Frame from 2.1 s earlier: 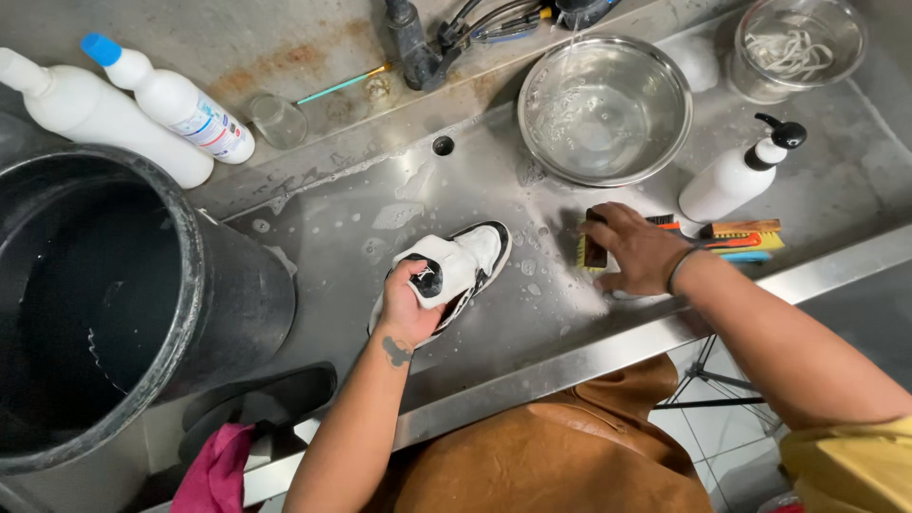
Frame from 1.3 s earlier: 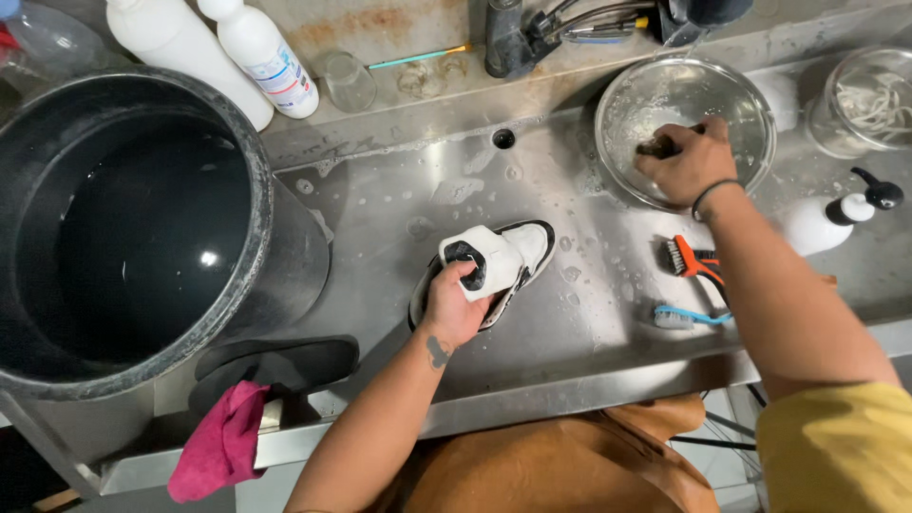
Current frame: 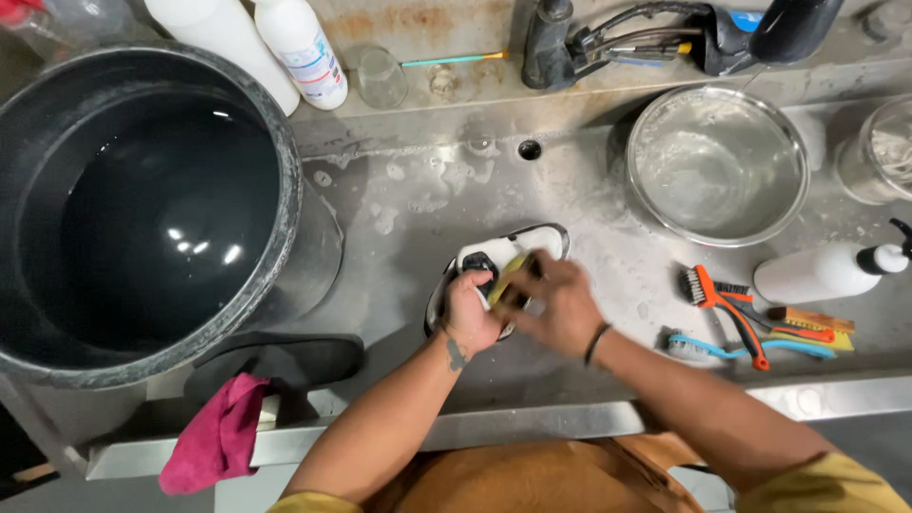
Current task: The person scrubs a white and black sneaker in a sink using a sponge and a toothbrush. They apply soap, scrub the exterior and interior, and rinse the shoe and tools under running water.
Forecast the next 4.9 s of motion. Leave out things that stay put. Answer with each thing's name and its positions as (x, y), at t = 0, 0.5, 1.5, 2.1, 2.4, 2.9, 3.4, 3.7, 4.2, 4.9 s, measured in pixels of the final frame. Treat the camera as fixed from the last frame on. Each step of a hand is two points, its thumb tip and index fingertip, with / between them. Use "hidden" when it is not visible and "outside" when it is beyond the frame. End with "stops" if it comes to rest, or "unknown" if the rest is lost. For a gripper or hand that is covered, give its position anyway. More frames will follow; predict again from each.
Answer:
white and black sneaker: (496, 268) (502, 265) (502, 288) (504, 276) (511, 265) (504, 272) (502, 273) (499, 271) (500, 268) (507, 256)
wooden block brush with yellow bristles: (514, 281) (512, 287) (549, 238) (504, 267) (493, 279) (526, 267) (566, 224) (542, 245) (562, 225) (487, 278)
left hand: (497, 279)/(512, 273) (498, 280)/(521, 282) (488, 257)/(526, 263) (483, 251)/(520, 255) (472, 251)/(522, 259) (494, 263)/(519, 259) (487, 268)/(504, 253) (502, 271)/(508, 251) (494, 266)/(507, 251) (473, 264)/(509, 259)
right hand: (499, 319)/(502, 285) (496, 332)/(501, 294) (526, 267)/(539, 235) (488, 290)/(493, 258) (475, 322)/(475, 283) (506, 303)/(512, 274) (552, 258)/(556, 226) (527, 283)/(528, 249) (547, 258)/(555, 222) (474, 316)/(472, 270)

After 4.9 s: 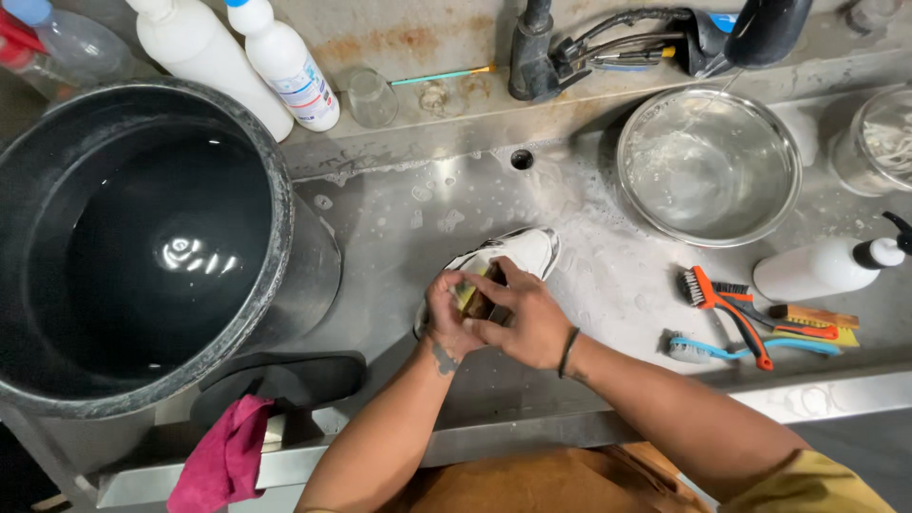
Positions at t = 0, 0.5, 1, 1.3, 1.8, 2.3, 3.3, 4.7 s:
white and black sneaker: (499, 268) (490, 279) (496, 276) (492, 276) (492, 282) (479, 292) (462, 299) (491, 287)
wooden block brush with yellow bristles: (480, 291) (542, 241) (557, 215) (559, 224) (515, 287) (619, 183) (510, 259) (537, 231)
left hand: (466, 277)/(502, 270) (470, 282)/(490, 264) (474, 280)/(491, 264) (472, 271)/(486, 259) (457, 274)/(483, 264) (543, 288)/(520, 255) (521, 308)/(490, 260) (491, 278)/(496, 255)
right hand: (468, 329)/(465, 283) (526, 275)/(530, 237) (535, 249)/(543, 212) (538, 260)/(546, 222) (506, 327)/(506, 293) (608, 205)/(624, 164) (507, 286)/(512, 272) (524, 268)/(533, 226)

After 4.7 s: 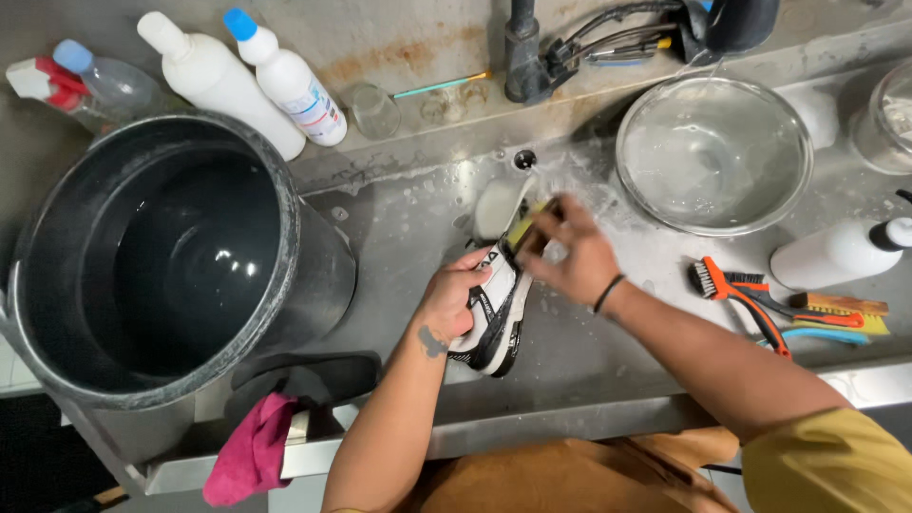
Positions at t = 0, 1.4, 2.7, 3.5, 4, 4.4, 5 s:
white and black sneaker: (496, 285) (511, 277) (511, 276) (503, 262) (504, 267) (494, 259) (482, 255)
wooden block brush with yellow bristles: (534, 228) (651, 163) (539, 270) (523, 301) (677, 153) (529, 300) (506, 305)
left hand: (494, 277)/(500, 254) (518, 278)/(517, 260) (515, 266)/(531, 293) (505, 263)/(523, 293) (490, 258)/(513, 270) (506, 264)/(527, 283) (486, 257)/(502, 267)
right hand: (524, 265)/(530, 223) (632, 203)/(645, 158) (542, 308)/(536, 268) (526, 342)/(513, 303) (655, 184)/(677, 143) (526, 346)/(518, 296) (512, 348)/(504, 308)

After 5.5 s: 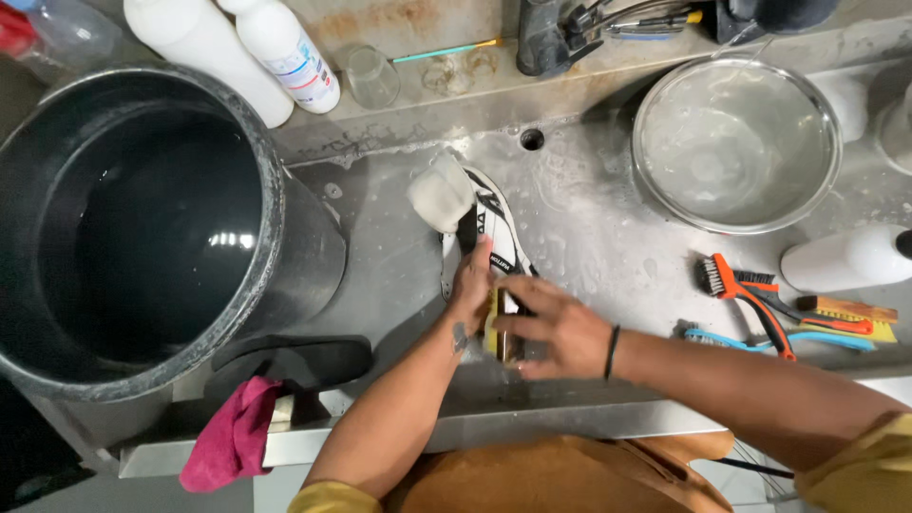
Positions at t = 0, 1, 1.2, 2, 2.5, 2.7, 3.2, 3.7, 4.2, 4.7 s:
white and black sneaker: (484, 242) (491, 243) (496, 244) (471, 224) (472, 191) (470, 228) (472, 256) (479, 261) (461, 262) (477, 227)
wooden block brush with yellow bristles: (502, 323) (719, 155) (576, 220) (594, 220) (611, 188) (557, 220) (613, 205) (631, 333) (616, 367) (616, 367)
left hand: (480, 238)/(501, 265) (495, 247)/(484, 232) (486, 236)/(498, 262) (473, 215)/(483, 244) (494, 244)/(506, 230) (502, 266)/(501, 255) (501, 283)/(503, 270) (510, 304)/(518, 291) (368, 254)/(380, 252) (457, 217)/(476, 217)
right hand: (505, 376)/(487, 334) (692, 184)/(718, 149) (560, 268)/(569, 217) (580, 260)/(585, 218) (581, 231)/(598, 180) (534, 259)/(550, 215) (589, 240)/(599, 204) (598, 338)/(602, 307) (500, 273)/(518, 257) (563, 213)/(548, 230)

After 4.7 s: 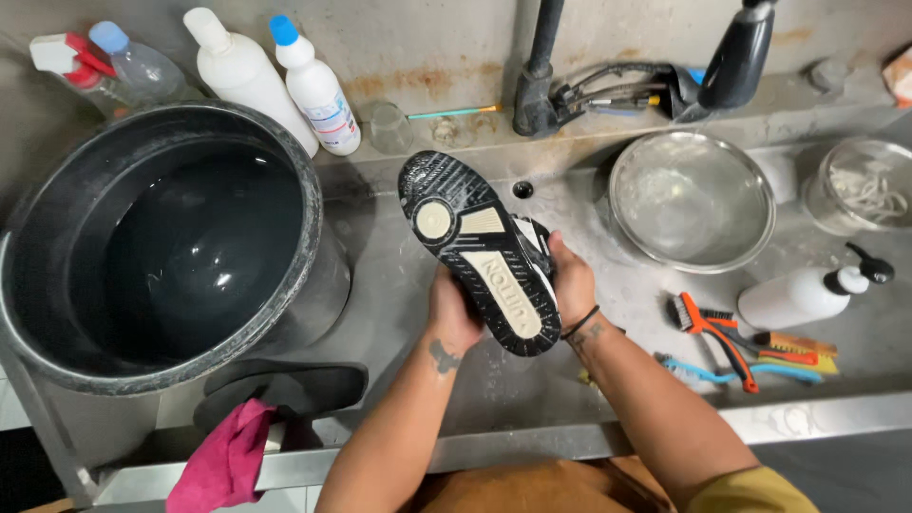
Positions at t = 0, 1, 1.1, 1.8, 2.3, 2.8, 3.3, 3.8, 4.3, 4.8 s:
white and black sneaker: (482, 252) (492, 252) (500, 254) (496, 270) (511, 290) stops
white bottle with black pump: (795, 295) (795, 295) (795, 295) (795, 295) (795, 295) (795, 295) (814, 289) (622, 321) (586, 337) (637, 337)
left hand: (469, 238)/(482, 242) (466, 245)/(481, 258) (470, 243)/(484, 256) (389, 236)/(435, 233) (465, 247)/(456, 246) (535, 302)/(553, 261) (496, 271)/(464, 295) (488, 297)/(461, 256) (488, 312)/(459, 260) (486, 313)/(460, 259)
right hand: (557, 243)/(542, 259) (527, 236)/(508, 253) (527, 239)/(512, 255) (512, 281)/(541, 277) (632, 270)/(642, 274) (808, 272)/outside (850, 271)/outside (605, 304)/(624, 254) (562, 304)/(575, 279) (620, 303)/(632, 270)

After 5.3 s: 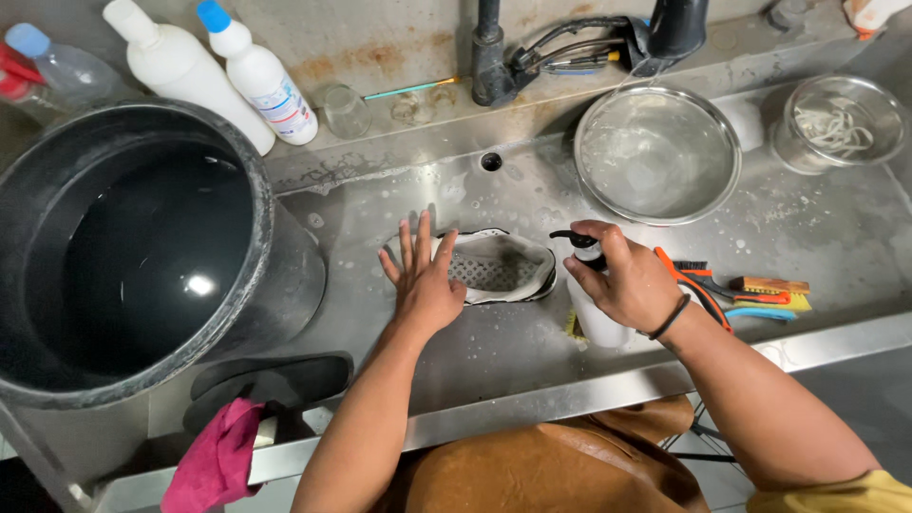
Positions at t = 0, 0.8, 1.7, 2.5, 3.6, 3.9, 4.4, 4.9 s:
white and black sneaker: (482, 266) (476, 268) (476, 268) (475, 270) (444, 272) (453, 286) (472, 287) (474, 279)
wooden block brush with yellow bristles: (574, 326) (589, 305) (616, 307) (611, 291) stops
white bottle with black pump: (597, 296) (787, 233) stops
blue long-handled brush: (748, 312) (748, 312) (672, 300) (627, 151) (536, 256) (435, 286) (494, 270) (466, 285)
left hand: (453, 294)/(454, 244) (591, 340)/(591, 305) (626, 341)/(618, 299) (437, 251)/(426, 226) (409, 268)/(400, 282) (430, 264)/(431, 264) (441, 271)/(447, 271) (443, 270)/(442, 275)
right hand: (570, 272)/(582, 236) (813, 219)/(869, 192) (651, 342)/(682, 322) (680, 169)/(670, 190) (596, 271)/(571, 259) (456, 301)/(453, 293) (525, 257)/(528, 262) (497, 293)/(496, 293)

